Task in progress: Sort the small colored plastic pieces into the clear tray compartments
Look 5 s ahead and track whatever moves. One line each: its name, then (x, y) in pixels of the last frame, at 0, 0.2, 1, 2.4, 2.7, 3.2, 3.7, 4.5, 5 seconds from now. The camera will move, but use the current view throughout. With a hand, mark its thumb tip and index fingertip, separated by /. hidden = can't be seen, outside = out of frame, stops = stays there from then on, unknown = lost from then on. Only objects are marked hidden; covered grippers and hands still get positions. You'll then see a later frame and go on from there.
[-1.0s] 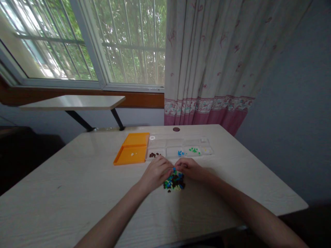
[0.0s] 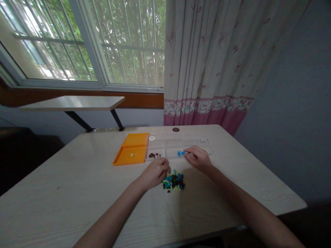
small blue plastic piece: hidden hidden hidden (174, 161) (180, 154) (181, 153) (181, 151) hidden hidden
left hand: (164, 172)/(170, 174) (160, 170)/(165, 172) (165, 170)/(165, 173) (170, 167)/(173, 167) (168, 171)/(175, 171) (166, 169)/(167, 171) (165, 169)/(167, 172) (166, 170)/(169, 172) (166, 172)/(171, 174)
right hand: (186, 154)/(184, 153) (186, 154)/(185, 152) (185, 152)/(183, 150) (177, 163)/(176, 163) (183, 156)/(180, 156) (185, 155)/(182, 154) (183, 151)/(181, 149) (179, 173)/(177, 174) (179, 176)/(176, 177)

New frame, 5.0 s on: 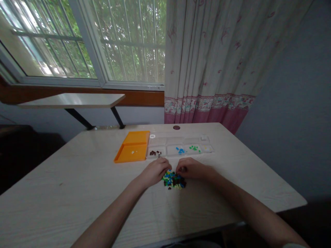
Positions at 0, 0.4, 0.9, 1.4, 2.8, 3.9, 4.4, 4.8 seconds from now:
small green plastic piece: hidden (174, 166) (173, 164) (181, 153) (193, 146) hidden hidden hidden
small blue plastic piece: hidden hidden hidden hidden hidden (172, 165) (181, 151) (181, 151)
left hand: (167, 169)/(172, 171) (172, 168)/(174, 168) (172, 165)/(173, 165) (169, 166)/(171, 166) (165, 169)/(168, 170) (171, 165)/(172, 166) (166, 165)/(166, 167) (166, 166)/(166, 169)
right hand: (180, 173)/(177, 174) (177, 166)/(175, 166) (176, 166)/(175, 165) (183, 156)/(180, 156) (196, 147)/(193, 146) (175, 167)/(174, 167) (184, 154)/(182, 154) (185, 153)/(182, 153)

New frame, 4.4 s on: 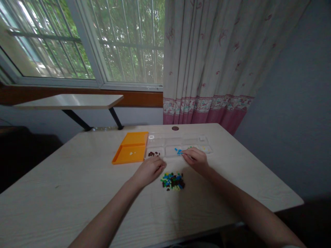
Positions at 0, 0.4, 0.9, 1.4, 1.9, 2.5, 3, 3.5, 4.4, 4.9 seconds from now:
small brown plastic piece: hidden hidden hidden hidden (176, 166) (173, 167) (161, 153) (161, 153) (154, 153) hidden
left hand: (164, 166)/(164, 168) (165, 167)/(165, 170) (165, 168)/(165, 170) (165, 168)/(164, 171) (170, 169)/(171, 170) (171, 167)/(173, 168) (159, 155)/(160, 155) (158, 155)/(159, 154) (152, 153)/(153, 152) (166, 168)/(168, 169)
right hand: (183, 155)/(180, 155) (184, 154)/(180, 154) (182, 150)/(181, 149) (184, 173)/(181, 171) (179, 167)/(179, 167) (175, 168)/(175, 167) (185, 183)/(183, 181) (181, 185)/(177, 184) (180, 184)/(176, 183) (181, 181)/(177, 181)

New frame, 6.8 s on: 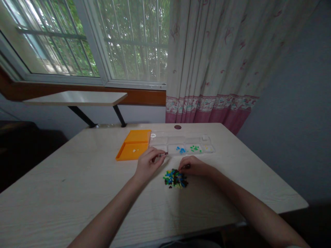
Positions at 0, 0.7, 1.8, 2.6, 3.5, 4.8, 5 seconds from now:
small green plastic piece: hidden (178, 163) (183, 151) (191, 146) (191, 147) hidden hidden
small brown plastic piece: hidden hidden hidden (170, 161) (175, 162) (161, 149) (159, 147)
left hand: (164, 156)/(165, 153) (163, 156)/(164, 157) (172, 168)/(174, 169) (171, 162)/(171, 162) (174, 165)/(173, 163) (160, 151)/(162, 149) (158, 149)/(159, 148)
right hand: (180, 173)/(179, 172) (180, 164)/(180, 164) (186, 153)/(184, 151) (194, 147)/(193, 146) (178, 164)/(177, 164) (186, 170)/(182, 171) (186, 170)/(182, 171)

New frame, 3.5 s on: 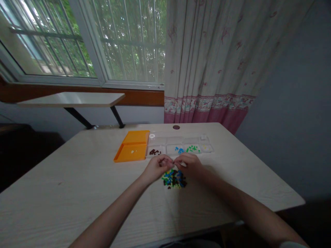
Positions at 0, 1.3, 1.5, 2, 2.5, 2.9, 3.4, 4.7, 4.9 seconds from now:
small brown plastic piece: (173, 163) (159, 150) (157, 148) (154, 151) hidden hidden hidden hidden hidden
small green plastic piece: hidden hidden hidden hidden (177, 168) (174, 167) (173, 165) (184, 151) (191, 147)
left hand: (173, 166)/(172, 164) (159, 152)/(160, 150) (156, 150)/(157, 149) (151, 152)/(154, 151) (171, 167)/(174, 166) (172, 168)/(174, 168) (172, 166)/(173, 166) (161, 170)/(164, 171) (160, 171)/(163, 172)
right hand: (177, 164)/(175, 164) (185, 171)/(181, 171) (185, 170)/(181, 171) (186, 169)/(182, 171) (180, 168)/(178, 168) (177, 168)/(175, 167) (176, 168)/(175, 166) (188, 153)/(186, 152) (192, 148)/(190, 147)

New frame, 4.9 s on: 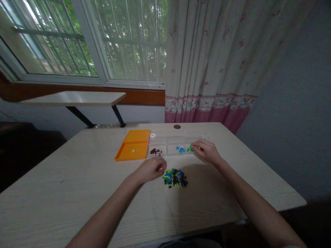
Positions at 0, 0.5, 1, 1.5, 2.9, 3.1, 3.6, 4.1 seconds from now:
small yellow plastic piece: hidden hidden hidden hidden (180, 155) (182, 155) (204, 143) hidden
left hand: (161, 170)/(164, 171) (160, 168)/(163, 169) (161, 169)/(164, 171) (162, 170)/(165, 172) (160, 170)/(169, 172) (161, 168)/(167, 170) (164, 167)/(167, 168) (167, 164)/(167, 165)
right hand: (193, 147)/(191, 147) (198, 145)/(195, 144) (184, 159)/(181, 159) (179, 166)/(177, 167) (183, 156)/(182, 157) (184, 156)/(183, 156) (206, 144)/(205, 144) (202, 145)/(199, 145)

